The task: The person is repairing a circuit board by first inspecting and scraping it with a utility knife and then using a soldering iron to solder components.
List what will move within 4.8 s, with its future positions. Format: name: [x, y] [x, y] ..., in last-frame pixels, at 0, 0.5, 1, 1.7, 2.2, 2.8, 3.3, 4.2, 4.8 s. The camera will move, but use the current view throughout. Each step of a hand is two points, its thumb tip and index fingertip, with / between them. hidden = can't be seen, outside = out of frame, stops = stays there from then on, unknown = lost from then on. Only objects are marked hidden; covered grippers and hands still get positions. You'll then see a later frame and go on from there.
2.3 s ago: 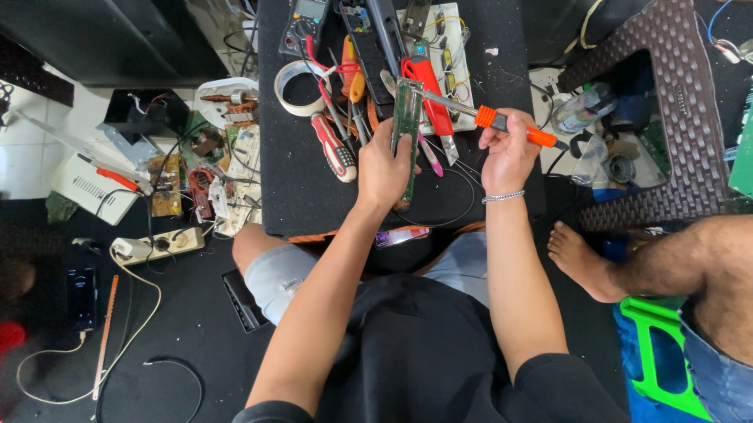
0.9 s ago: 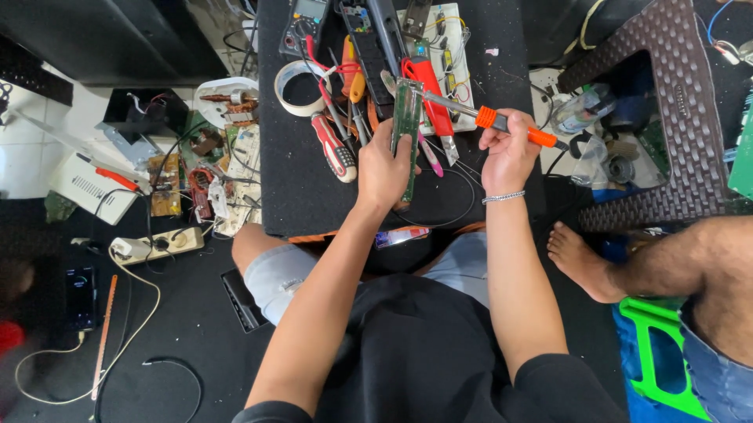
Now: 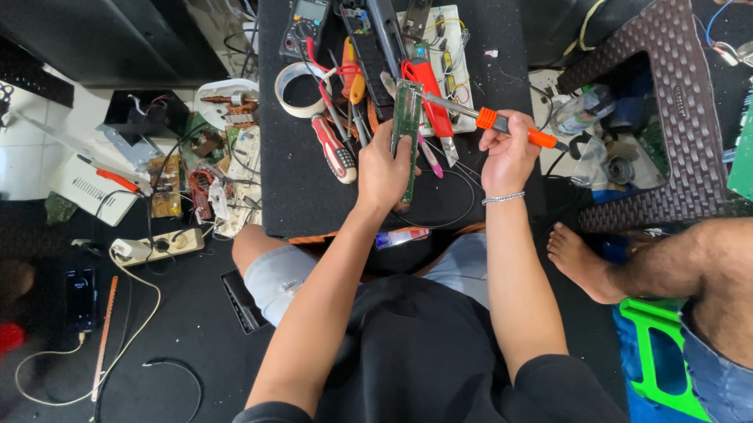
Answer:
green circuit board: [405, 141] [405, 141] [405, 141] [404, 140] [404, 141] [404, 139] [407, 135] [406, 141] [410, 118]
orange soldering iron: [488, 120] [488, 119] [487, 119] [487, 119] [487, 120] [488, 121] [572, 113] [526, 149] [595, 106]
right hand: [515, 116]/[500, 115] [514, 116]/[500, 114] [514, 116]/[498, 113] [513, 115]/[499, 113] [514, 115]/[499, 115] [513, 116]/[498, 117] [604, 114]/[586, 115] [545, 145]/[530, 154] [620, 113]/[599, 112]

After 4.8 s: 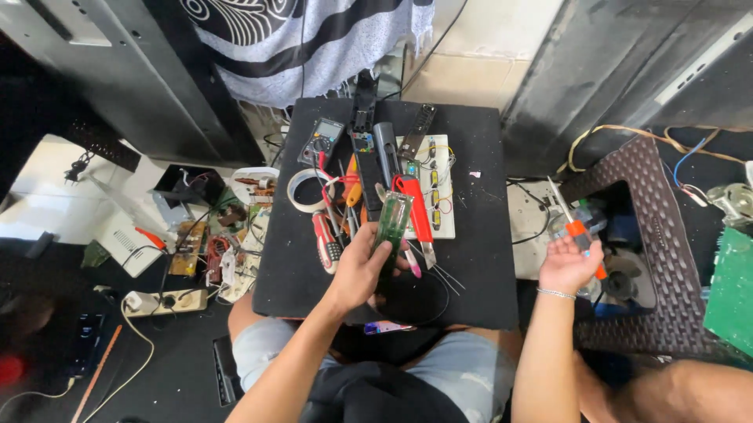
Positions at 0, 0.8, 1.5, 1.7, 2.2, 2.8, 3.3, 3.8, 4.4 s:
green circuit board: [389, 231] [368, 271] stops
orange soldering iron: [576, 230] [462, 247] [455, 254] stops
left hand: [386, 244]/[393, 233] [383, 277]/[355, 277] stops
right hand: [599, 240]/[581, 236] [486, 247]/[473, 244] [478, 251]/[468, 250] [476, 251]/[465, 250] stops

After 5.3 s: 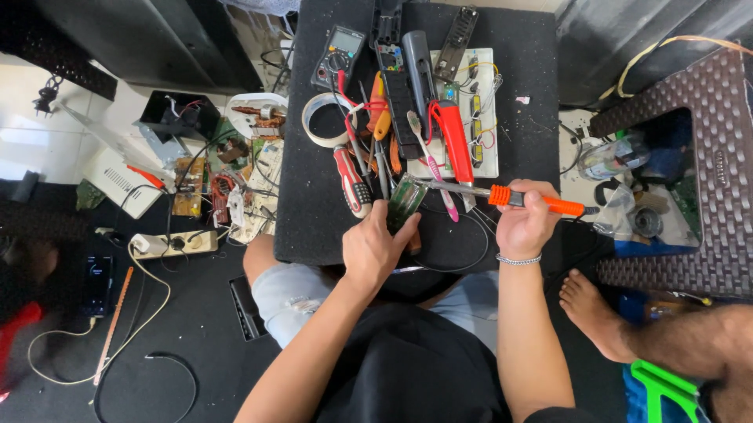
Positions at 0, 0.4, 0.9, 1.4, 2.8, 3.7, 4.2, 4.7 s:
green circuit board: [401, 210] [401, 211] [401, 211] [401, 210] [401, 211] [401, 210] [398, 209] [382, 221]
orange soldering iron: [500, 196] [500, 196] [500, 196] [504, 196] [502, 197] [502, 198] [550, 185] [578, 193]
left hand: [419, 222]/[386, 218] [419, 221]/[386, 218] [418, 221]/[386, 218] [419, 222]/[386, 219] [418, 221]/[387, 217] [418, 220]/[386, 218] [415, 221]/[384, 218] [401, 223]/[374, 220]
right hand: [530, 192]/[517, 194] [529, 193]/[519, 192] [529, 193]/[519, 194] [534, 193]/[522, 194] [533, 194]/[522, 195] [531, 195]/[520, 196] [581, 189]/[567, 187] [601, 193]/[580, 200]

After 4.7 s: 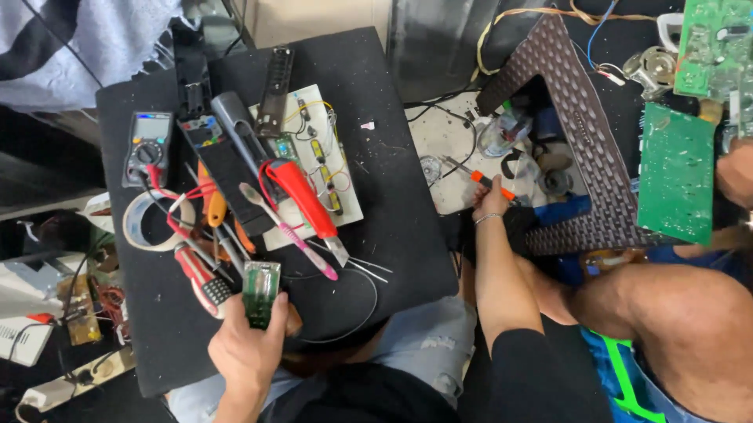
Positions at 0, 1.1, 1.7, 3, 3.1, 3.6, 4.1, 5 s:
green circuit board: [259, 305] [195, 358] [124, 382] [122, 379] [120, 377] [127, 321] [128, 331] [130, 341]
orange soldering iron: [480, 179] [453, 214] stops
pink and white toothbrush: [289, 233] [289, 233] [287, 243] [200, 334] [200, 351] [352, 203] [342, 215] [342, 215]
red multimeter probe: [192, 243] [192, 243] [192, 243] [192, 243] [192, 243] [192, 243] [192, 243] [193, 222]
black multimeter probe: [231, 253] [231, 253] [231, 253] [231, 253] [231, 253] [231, 253] [231, 253] [247, 252]
brown-handled screwdriver: hidden [279, 303] [279, 303] [279, 303] [279, 303] [279, 303] [285, 287] hidden
left hand: [281, 299]/[251, 306] [236, 347]/[203, 331] [173, 361]/[148, 331] [175, 351]/[146, 325] [174, 351]/[146, 326] [182, 316]/[173, 282] [172, 331]/[197, 298] [224, 235]/[211, 245]
right hand: [500, 173]/[484, 185] [366, 227]/[361, 215] [304, 257]/[300, 242] [223, 350]/[199, 320] [230, 368]/[203, 338] [356, 221]/[358, 195] [297, 304]/[293, 271] [270, 284]/[268, 269]

